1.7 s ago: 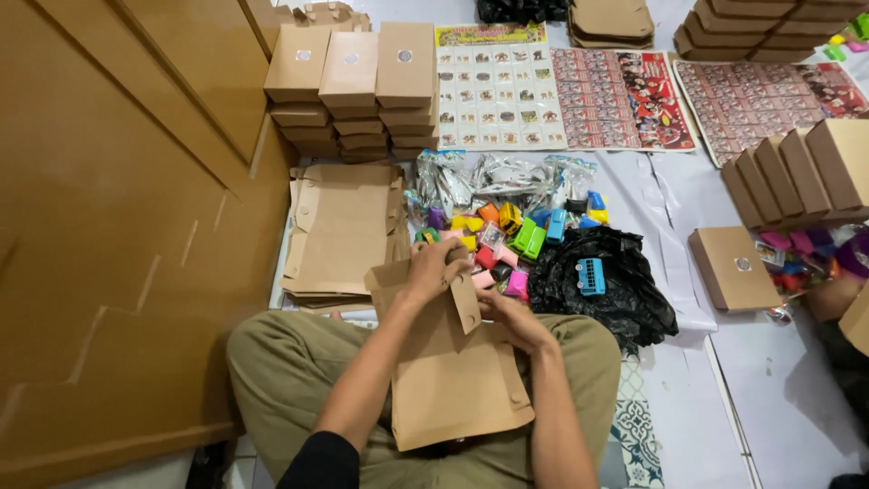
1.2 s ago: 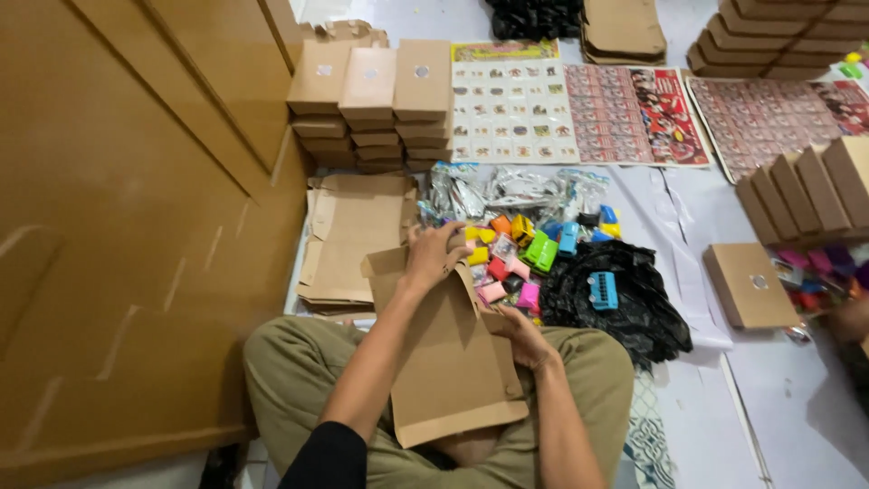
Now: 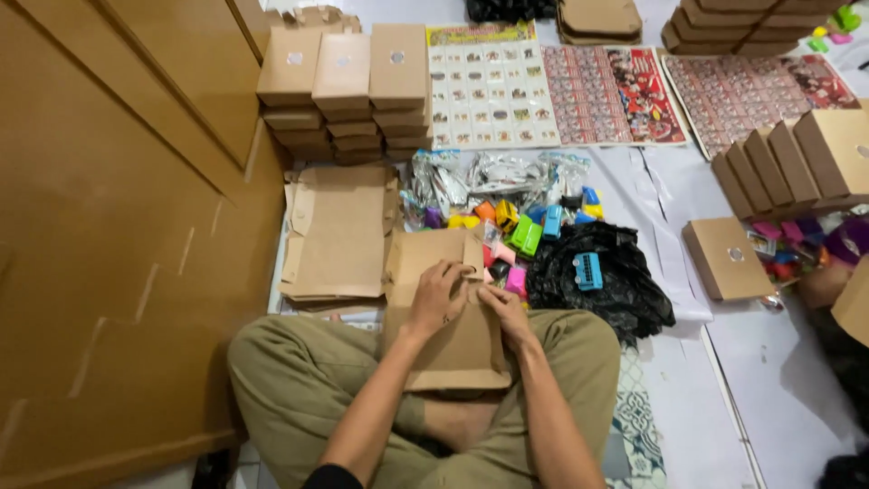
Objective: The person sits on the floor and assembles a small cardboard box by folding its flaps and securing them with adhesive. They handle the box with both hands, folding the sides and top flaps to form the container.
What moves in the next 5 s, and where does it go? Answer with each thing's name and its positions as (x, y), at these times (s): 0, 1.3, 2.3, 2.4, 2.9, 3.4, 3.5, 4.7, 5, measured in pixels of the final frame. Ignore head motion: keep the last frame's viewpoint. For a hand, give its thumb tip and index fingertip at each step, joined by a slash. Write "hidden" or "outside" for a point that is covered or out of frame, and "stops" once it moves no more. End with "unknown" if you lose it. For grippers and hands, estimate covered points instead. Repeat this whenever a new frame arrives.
brown folding cardboard box: (443, 312) (459, 275) (469, 299) (466, 303) (471, 312) (453, 296) (446, 296) (458, 251) (442, 288)
left hand: (468, 285)/(472, 272) (481, 283)/(478, 260) (460, 259)/(460, 251) (471, 261)/(471, 257) (480, 256)/(486, 255) (476, 257)/(482, 253) (478, 256)/(480, 251) (352, 254)/(351, 252) (373, 273)/(394, 269)
right hand: (482, 291)/(481, 286) (501, 283)/(509, 265) (507, 243)/(501, 249) (501, 253)/(492, 253) (501, 250)/(502, 247) (507, 257)/(507, 256) (507, 259)/(504, 256) (522, 290)/(523, 284) (510, 313)/(511, 305)

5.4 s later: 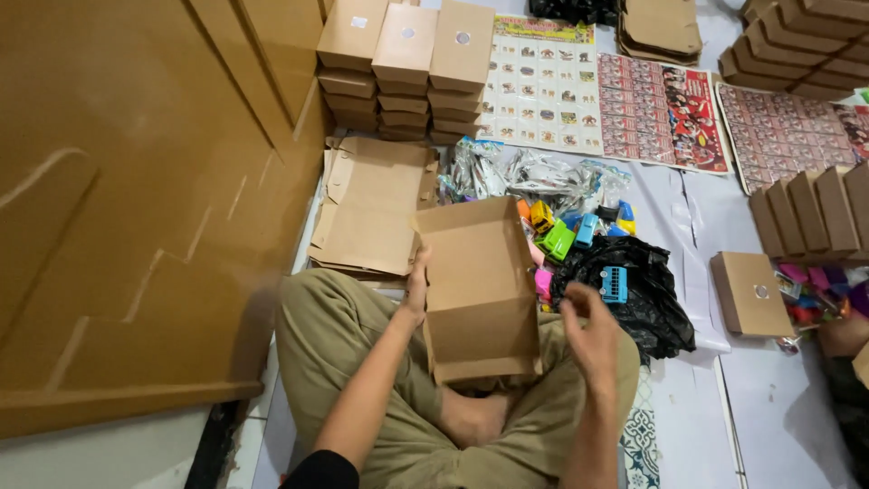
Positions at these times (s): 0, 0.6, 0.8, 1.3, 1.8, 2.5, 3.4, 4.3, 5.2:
brown folding cardboard box: (479, 289) (488, 305) (488, 305) (490, 298) (493, 302) stops
left hand: (426, 246)/(424, 238) (424, 255)/(412, 255) (426, 255)/(426, 246) (429, 254)/(426, 246) (434, 258)/(432, 253) (438, 260)/(438, 262) stops
right hand: (562, 305)/(564, 289) (435, 235)/(429, 222) (435, 233)/(450, 239) (456, 244)/(470, 239) (446, 261)/(450, 253) (451, 267)/(454, 265) (446, 271)/(448, 268) (448, 269)/(452, 260) (451, 267)/(453, 261)

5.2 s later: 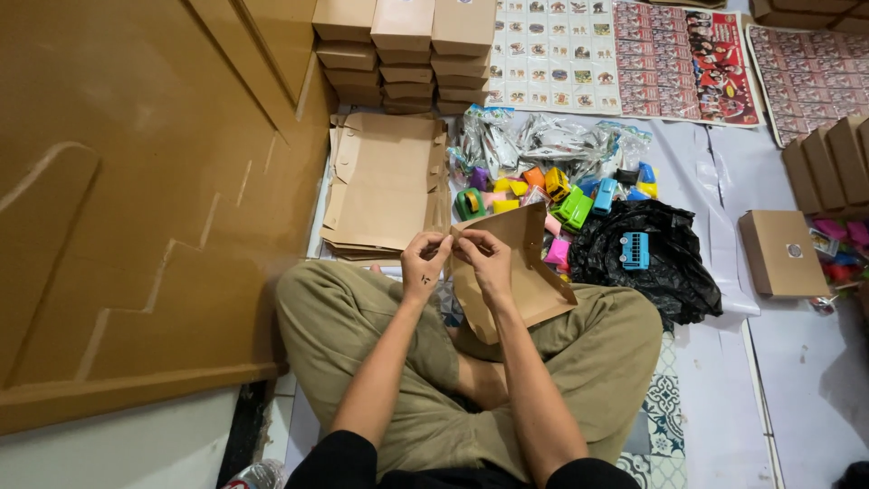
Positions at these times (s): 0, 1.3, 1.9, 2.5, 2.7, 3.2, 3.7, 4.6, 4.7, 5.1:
brown folding cardboard box: (511, 272) (512, 267) (510, 266) (492, 258) (493, 258) (503, 256) (511, 261) (507, 259) (510, 260) (482, 269)
left hand: (451, 236)/(448, 240) (446, 232)/(449, 233) (434, 234)/(442, 213) (403, 228)/(427, 220) (406, 224)/(430, 216) (424, 203)/(447, 190) (431, 205)/(450, 196) (422, 204)/(449, 197) (439, 204)/(441, 196) (431, 185)/(423, 165)
right hand: (460, 240)/(461, 234) (456, 240)/(455, 235) (447, 236)/(444, 229) (414, 227)/(413, 220) (421, 226)/(417, 218) (445, 210)/(439, 197) (452, 217)/(448, 207) (444, 238)/(429, 213) (449, 241)/(436, 220) (543, 207)/(549, 183)

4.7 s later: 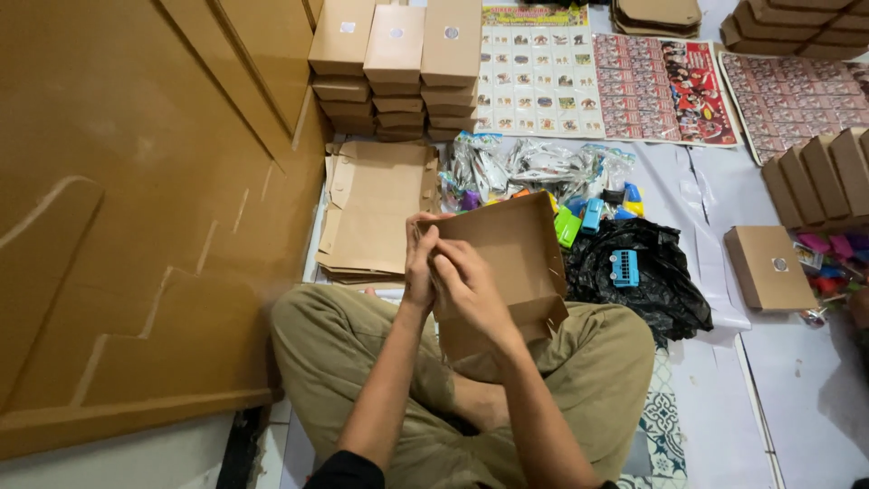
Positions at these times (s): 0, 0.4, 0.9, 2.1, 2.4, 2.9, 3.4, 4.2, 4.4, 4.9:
brown folding cardboard box: (497, 277) (472, 287) (478, 325) (480, 324) (480, 323) (478, 326) (482, 324) (480, 326) (479, 325) (474, 324)
left hand: (428, 226)/(430, 219) (420, 209)/(413, 190) (434, 261)/(427, 233) (514, 235)/(522, 230) (527, 255)/(517, 242) (526, 267)/(520, 266) (525, 264)/(522, 264) (527, 268)/(523, 262) (525, 269)/(522, 263) (517, 267)/(516, 261)
right hand: (438, 260)/(426, 241) (526, 226)/(530, 204) (533, 258)/(531, 254) (532, 269)/(530, 262) (537, 266)/(533, 262) (534, 266)/(532, 265) (532, 268)/(534, 266) (528, 270)/(531, 270) stops

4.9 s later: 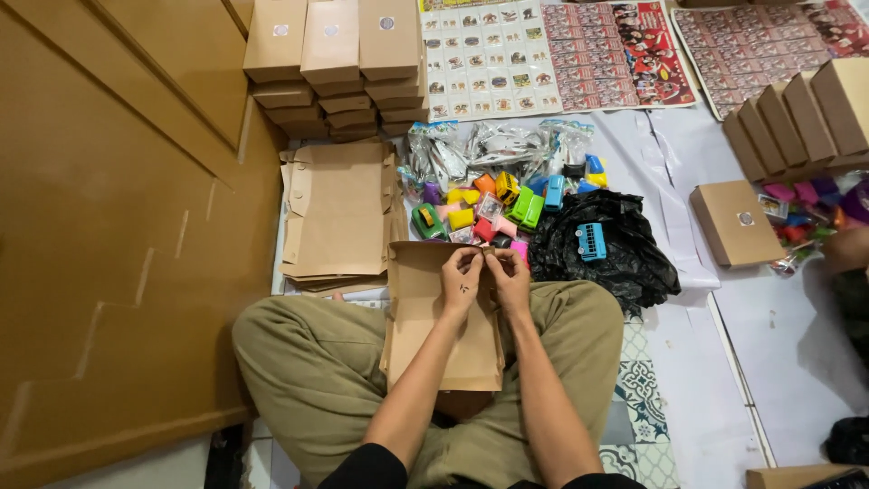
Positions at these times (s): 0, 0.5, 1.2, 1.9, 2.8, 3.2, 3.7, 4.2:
brown folding cardboard box: (443, 316) (446, 312) (443, 313) (441, 315) (448, 311) (461, 294) (445, 270) (436, 249)
left hand: (480, 254)/(479, 248) (484, 254)/(483, 248) (482, 251)/(483, 244) (485, 249)/(483, 242) (479, 249)/(487, 250) (414, 252)/(400, 234) (389, 255)/(378, 243) (383, 262)/(340, 246)
right hand: (487, 256)/(492, 252) (489, 254)/(490, 252) (490, 255)/(491, 251) (491, 254)/(490, 251) (489, 256)/(498, 239) (524, 242)/(522, 242) (507, 248)/(507, 233) (512, 254)/(514, 237)

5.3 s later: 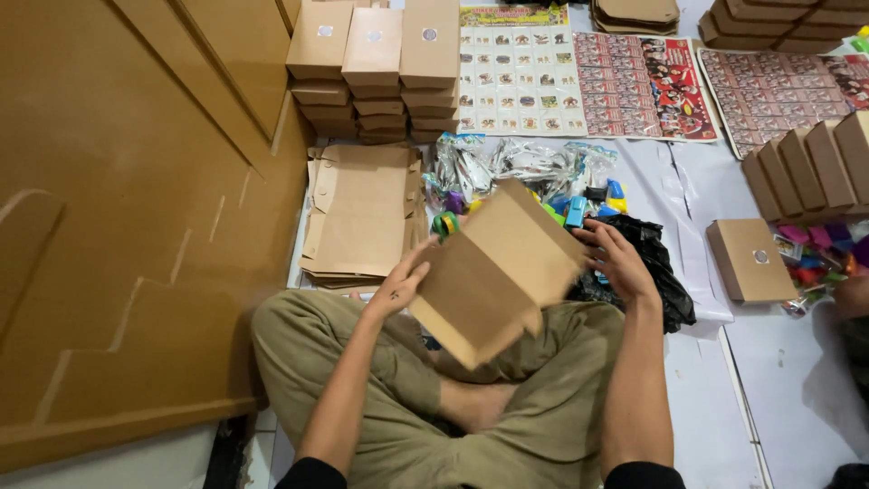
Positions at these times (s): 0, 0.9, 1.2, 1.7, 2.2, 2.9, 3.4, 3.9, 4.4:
brown folding cardboard box: (494, 272) (464, 263) (456, 264) (460, 259) (457, 257) (461, 253) stops
left hand: (428, 261)/(438, 234) (432, 255)/(413, 229) (498, 251)/(496, 235) (496, 254)/(501, 252) (493, 266)/(492, 263) (505, 273)/(501, 267) (510, 270)/(503, 261) (510, 271)/(506, 264) (497, 259)/(500, 261)
right hand: (598, 227)/(584, 221) (515, 255)/(518, 238) (493, 278)/(506, 244) (501, 272)/(506, 277) (509, 268)/(510, 275) (514, 264)/(517, 272) stops

